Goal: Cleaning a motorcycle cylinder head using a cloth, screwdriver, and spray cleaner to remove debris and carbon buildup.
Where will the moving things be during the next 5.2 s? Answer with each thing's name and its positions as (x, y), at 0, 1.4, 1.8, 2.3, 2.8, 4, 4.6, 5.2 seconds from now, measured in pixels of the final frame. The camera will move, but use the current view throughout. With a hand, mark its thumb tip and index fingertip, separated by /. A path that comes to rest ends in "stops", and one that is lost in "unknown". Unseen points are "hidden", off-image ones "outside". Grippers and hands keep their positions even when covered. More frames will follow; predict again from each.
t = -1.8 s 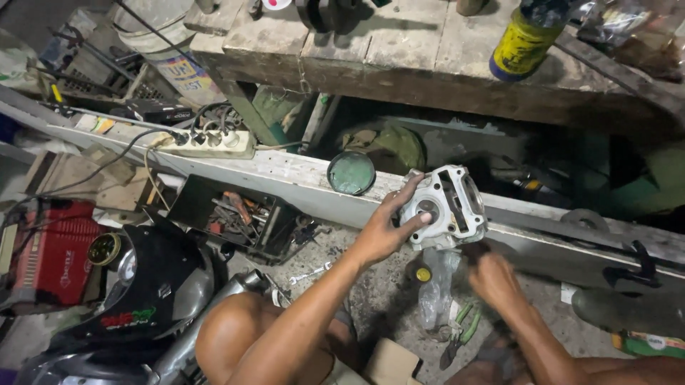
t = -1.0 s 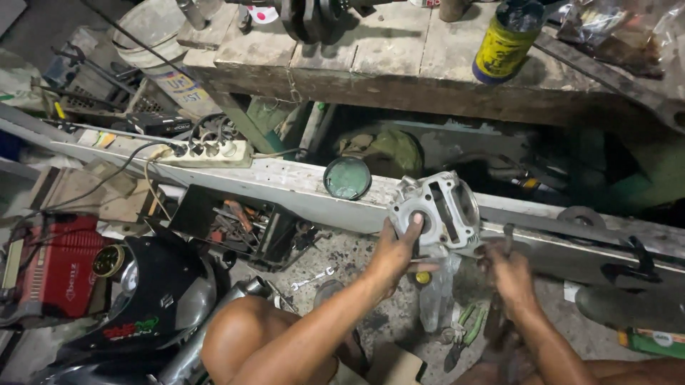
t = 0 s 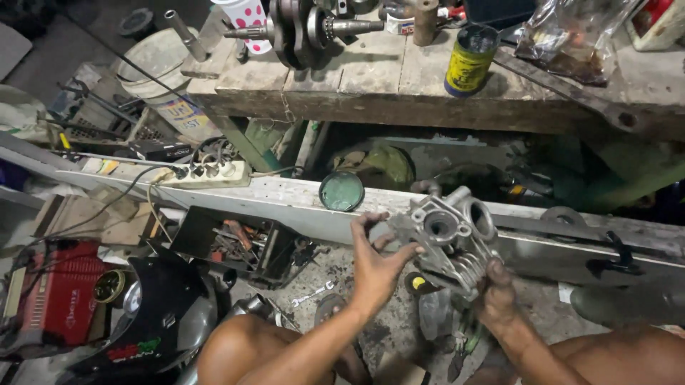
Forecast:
silver motorcycle cylinder head: (449, 240) (401, 235) (392, 224) (394, 223) (397, 224) (395, 224) (399, 229) (402, 234)
long screwdriver with dark handle: hidden (460, 252) (461, 252) (456, 248) (460, 248) (456, 251) (455, 265) (474, 278)
left hand: (421, 250)/(381, 216) (376, 234)/(377, 228) (378, 227)/(368, 221) (380, 224)/(371, 218) (383, 225)/(374, 218) (383, 226)/(376, 219) (389, 233)/(380, 220) (398, 245)/(386, 229)
right hand: (492, 262)/(468, 247) (475, 281)/(452, 240) (467, 271)/(460, 253) (477, 275)/(458, 247) (480, 276)/(468, 252) (488, 280)/(460, 253) (480, 308)/(459, 270) (471, 276)/(456, 275)

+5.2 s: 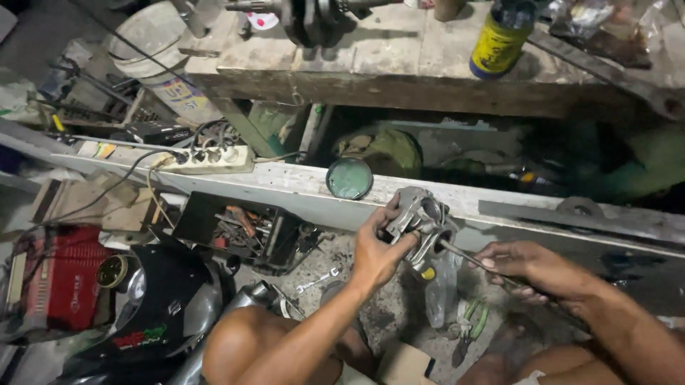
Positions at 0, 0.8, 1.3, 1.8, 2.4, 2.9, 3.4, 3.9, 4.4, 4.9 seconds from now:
silver motorcycle cylinder head: (418, 225) (409, 218) (415, 218) (412, 217) (415, 217) (422, 195) (451, 204) (454, 204) stops
long screwdriver with dark handle: (492, 271) (496, 251) (493, 265) (498, 260) (498, 271) (467, 254) (460, 275) (456, 281) stops
left hand: (415, 236)/(401, 218) (398, 218)/(392, 206) (399, 220)/(395, 212) (397, 220)/(390, 210) (401, 218)/(392, 205) (428, 203)/(407, 176) (460, 242)/(441, 194) (460, 241)/(448, 203) (462, 242)/(448, 183) (458, 238)/(442, 168)
right hand: (489, 269)/(473, 267) (570, 279)/(519, 257) (508, 276)/(536, 315) (541, 324)/(524, 280) (517, 276)/(515, 305) (473, 279)/(476, 265) (456, 281)/(451, 270) (445, 273)/(441, 262) (441, 267)/(438, 255) (443, 267)/(440, 253)

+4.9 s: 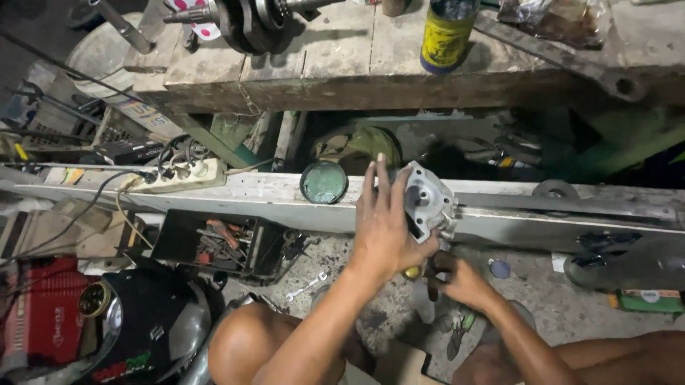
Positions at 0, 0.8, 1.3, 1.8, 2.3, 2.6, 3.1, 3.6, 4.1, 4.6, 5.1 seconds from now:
silver motorcycle cylinder head: (426, 203) (417, 204) (409, 215) (409, 221) (407, 222) (402, 219) (395, 218) (398, 223) (393, 223) stops
long screwdriver with dark handle: (435, 276) (417, 270) (421, 269) (426, 268) (430, 268) (430, 267) (434, 267) (432, 266) stops
plastic bottle with yellow cap and red label: (411, 272) (411, 272) (474, 250) (480, 252) stops
left hand: (431, 239)/(407, 169) (414, 242)/(404, 169) (402, 253)/(399, 180) (408, 257)/(396, 184) (405, 259)/(394, 192) (402, 259)/(387, 191) (396, 255)/(385, 189) (398, 259)/(387, 196) (395, 263)/(384, 195) (394, 254)/(381, 194) (395, 260)/(382, 196)
right hand: (425, 265)/(422, 251) (413, 289)/(407, 270) (476, 254)/(481, 239) (405, 291)/(424, 285) (408, 276)/(419, 273) (416, 275)/(423, 275) (420, 274)/(425, 271) (420, 275)/(422, 273) (423, 278)/(432, 288) (422, 278)/(433, 283) (417, 274)/(432, 275)

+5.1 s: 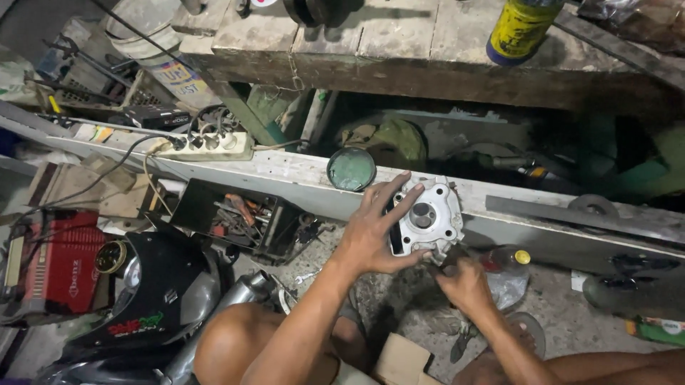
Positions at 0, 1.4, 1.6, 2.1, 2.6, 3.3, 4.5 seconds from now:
silver motorcycle cylinder head: (426, 218) (426, 222) (425, 222) (427, 225) (428, 222) (429, 225) (464, 204)
left hand: (425, 254)/(421, 188) (426, 257)/(420, 194) (425, 257)/(419, 194) (426, 260)/(424, 196) (428, 258)/(426, 193) (428, 261)/(427, 197) (443, 244)/(454, 166)
right hand: (435, 273)/(449, 276) (443, 277)/(445, 286) (439, 273)/(441, 264) (428, 276)/(438, 283) (432, 275)/(436, 265) (429, 279)/(433, 269) (426, 270)/(431, 261)

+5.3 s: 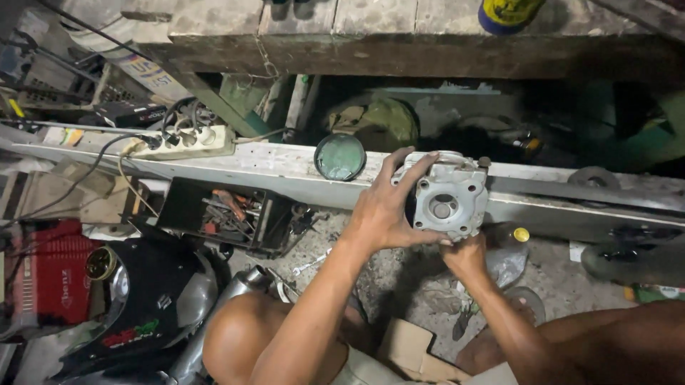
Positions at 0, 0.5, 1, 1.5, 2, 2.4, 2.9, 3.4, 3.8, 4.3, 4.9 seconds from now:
silver motorcycle cylinder head: (445, 196) (447, 195) (446, 197) (449, 194) (450, 198) (447, 199) (449, 200) (453, 184) (455, 178) (453, 185) (451, 189)
left hand: (440, 242)/(434, 157) (441, 239)/(433, 159) (444, 240)/(433, 158) (448, 240)/(439, 154) (452, 244)/(438, 159) (442, 241)/(435, 161) (444, 243)/(438, 158) (450, 228)/(440, 146) (457, 221)/(439, 141) (450, 229)/(438, 151) (448, 233)/(436, 155)
right hand: (427, 268)/(431, 258) (426, 269)/(431, 259) (425, 267)/(429, 257) (423, 263)/(431, 254) (521, 284)/(505, 292) (520, 235)/(536, 239) (464, 257)/(476, 252) (453, 250)/(462, 247) (465, 261)/(472, 259) (470, 256)/(476, 255) (479, 248)/(484, 247)

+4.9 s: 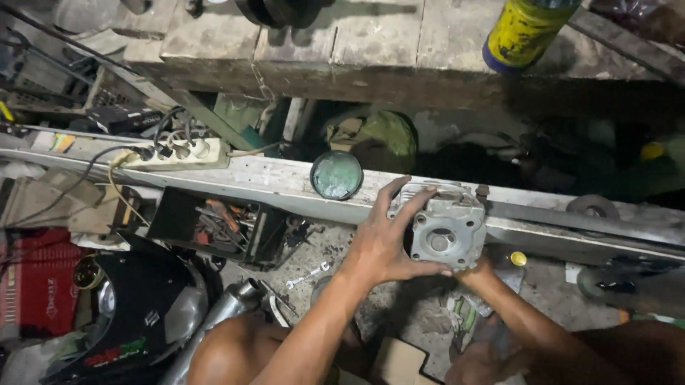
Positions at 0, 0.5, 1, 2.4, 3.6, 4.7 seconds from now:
plastic bottle with yellow cap and red label: (507, 260) (507, 260) (507, 260) (516, 281) (518, 315) (525, 322)
right hand: (474, 271)/(479, 270) (482, 271)/(486, 271) (472, 247)/(476, 247) (530, 297)/(548, 262) (477, 285)/(495, 250) (474, 276)/(473, 256)

